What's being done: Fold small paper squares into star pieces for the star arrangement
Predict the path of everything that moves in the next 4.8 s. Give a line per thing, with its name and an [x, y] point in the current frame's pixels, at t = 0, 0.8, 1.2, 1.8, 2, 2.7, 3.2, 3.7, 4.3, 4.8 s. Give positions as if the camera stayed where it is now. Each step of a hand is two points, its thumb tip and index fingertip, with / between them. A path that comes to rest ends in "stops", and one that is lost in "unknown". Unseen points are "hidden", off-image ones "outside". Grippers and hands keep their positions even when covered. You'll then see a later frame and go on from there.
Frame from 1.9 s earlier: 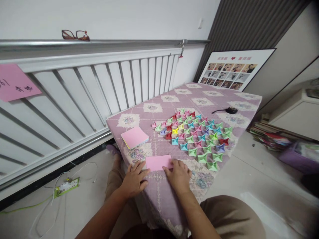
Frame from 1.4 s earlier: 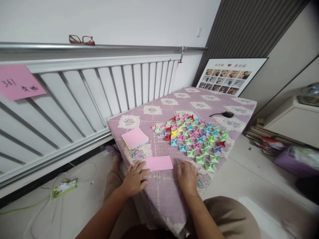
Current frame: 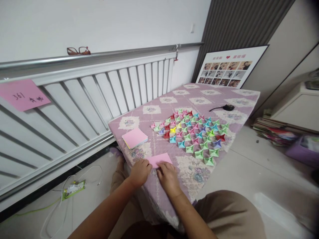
pink folded paper square: [159, 160] [161, 174] [162, 175] [162, 171] [162, 171] [162, 173] [161, 173] [161, 173] [161, 173] [162, 169]
left hand: [150, 169]/[150, 169] [151, 183]/[157, 176] [156, 183]/[159, 182] [156, 174]/[155, 179] [156, 174]/[154, 180] [156, 175]/[154, 180] [156, 175]/[154, 181] [156, 175]/[154, 180] [156, 175]/[154, 178] [164, 182]/[166, 179]
right hand: [160, 170]/[157, 164] [171, 180]/[165, 178] [171, 182]/[168, 180] [168, 172]/[170, 180] [168, 173]/[171, 180] [167, 174]/[171, 181] [167, 174]/[171, 180] [167, 174]/[172, 181] [167, 174]/[172, 180] [168, 173]/[171, 176]

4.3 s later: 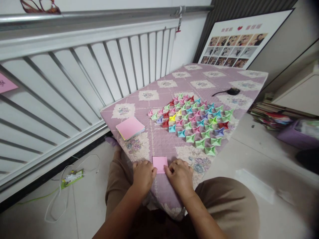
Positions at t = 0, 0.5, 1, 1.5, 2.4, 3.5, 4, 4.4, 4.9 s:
pink folded paper square: [160, 165] [161, 162] [161, 162] [161, 161] [159, 165] [160, 165] [162, 169] [161, 174] [161, 170]
left hand: [154, 167]/[152, 170] [163, 174]/[165, 171] [163, 175]/[167, 173] [163, 176]/[166, 173] [152, 180]/[155, 175] [147, 182]/[154, 174] [151, 180]/[156, 172] [149, 183]/[155, 180] [150, 181]/[152, 181]
right hand: [166, 166]/[171, 172] [168, 165]/[170, 168] [166, 156]/[170, 156] [168, 168]/[164, 168] [162, 170]/[164, 164] [166, 172]/[168, 173] [168, 176]/[164, 176] [165, 184]/[161, 179] [163, 182]/[162, 181]

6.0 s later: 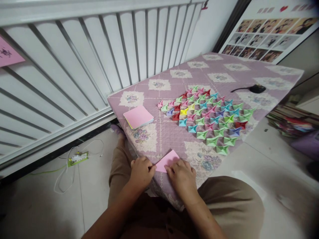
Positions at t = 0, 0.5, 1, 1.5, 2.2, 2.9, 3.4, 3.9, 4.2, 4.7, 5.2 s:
pink folded paper square: [167, 161] [167, 161] [167, 161] [170, 160] [171, 162] [170, 163] [170, 163] [169, 162] [168, 160] [172, 164] [176, 162]
left hand: [154, 166]/[151, 170] [154, 166]/[150, 170] [154, 166]/[151, 168] [162, 171]/[166, 167] [154, 174]/[160, 170] [146, 174]/[154, 170] [149, 172]/[154, 169] [151, 171]/[154, 169] [153, 168]/[157, 166] [153, 159]/[159, 157] [173, 176]/[175, 167]
right hand: [167, 165]/[171, 170] [167, 165]/[171, 170] [167, 166]/[172, 170] [169, 166]/[174, 169] [163, 180]/[161, 170] [174, 183]/[171, 173] [173, 180]/[173, 174] [168, 174]/[169, 174] [169, 170]/[168, 172] [181, 161]/[181, 160] [184, 162]/[183, 163]

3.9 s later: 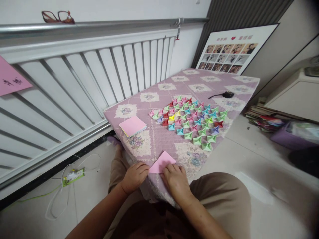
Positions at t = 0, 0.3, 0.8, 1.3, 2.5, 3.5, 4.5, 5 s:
pink folded paper square: [162, 162] [161, 160] [164, 162] [169, 162] [168, 159] stops
left hand: [147, 173]/[150, 171] [148, 167]/[152, 166] [146, 157]/[151, 155] [167, 175]/[168, 166] [157, 162]/[156, 165] [158, 161]/[155, 164] [163, 167]/[166, 164] [164, 168]/[166, 165]
right hand: [163, 173]/[164, 173] [163, 169]/[162, 171] [171, 159]/[172, 158] [175, 160]/[174, 162] [171, 164]/[172, 166] [170, 161]/[173, 166] [170, 163]/[173, 165] [170, 170]/[168, 165]

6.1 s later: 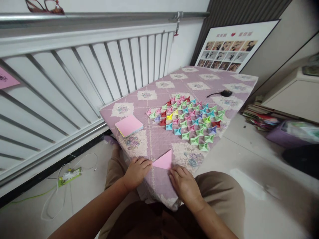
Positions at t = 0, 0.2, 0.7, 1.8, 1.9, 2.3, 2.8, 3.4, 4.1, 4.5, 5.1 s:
pink folded paper square: [164, 161] [164, 161] [169, 160] [167, 162] [167, 162] [169, 162] [169, 164] [169, 154] [165, 138] [164, 135] [164, 129]
left hand: [149, 169]/[153, 166] [153, 168]/[153, 167] [163, 176]/[166, 162] [165, 177]/[170, 165] [165, 177]/[171, 166] [165, 174]/[170, 164] [165, 168]/[168, 161] [163, 154]/[167, 152] [160, 135]/[165, 134] [157, 135]/[162, 133] [159, 133]/[162, 133]
right hand: [171, 174]/[169, 171] [171, 172]/[171, 173] [174, 166]/[174, 160] [172, 154]/[174, 148] [172, 152]/[175, 149] [171, 151]/[175, 149] [169, 150]/[172, 149] [174, 150]/[174, 158] [169, 138]/[169, 144] [158, 138]/[164, 145] [159, 132]/[161, 137]

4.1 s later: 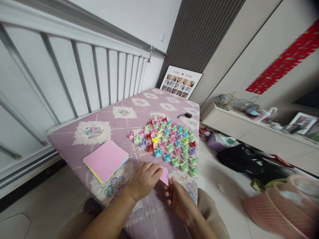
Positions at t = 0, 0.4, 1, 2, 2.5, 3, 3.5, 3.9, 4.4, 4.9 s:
pink folded paper square: [164, 176] [163, 173] [161, 164] [156, 165] [155, 170] [155, 172] [153, 173] [153, 174] [155, 174] [157, 173]
left hand: [160, 175]/[163, 170] [156, 174]/[160, 169] [157, 171]/[158, 168] [153, 169]/[155, 168] [154, 169]/[156, 169] [154, 173]/[156, 172] [155, 175]/[156, 174] [157, 175]/[157, 175] [156, 176]/[157, 176] [154, 176]/[158, 174]
right hand: [170, 176]/[168, 182] [160, 181]/[166, 188] [158, 171]/[159, 175] [168, 171]/[167, 170] [164, 176]/[165, 176] [161, 181]/[162, 176] stops

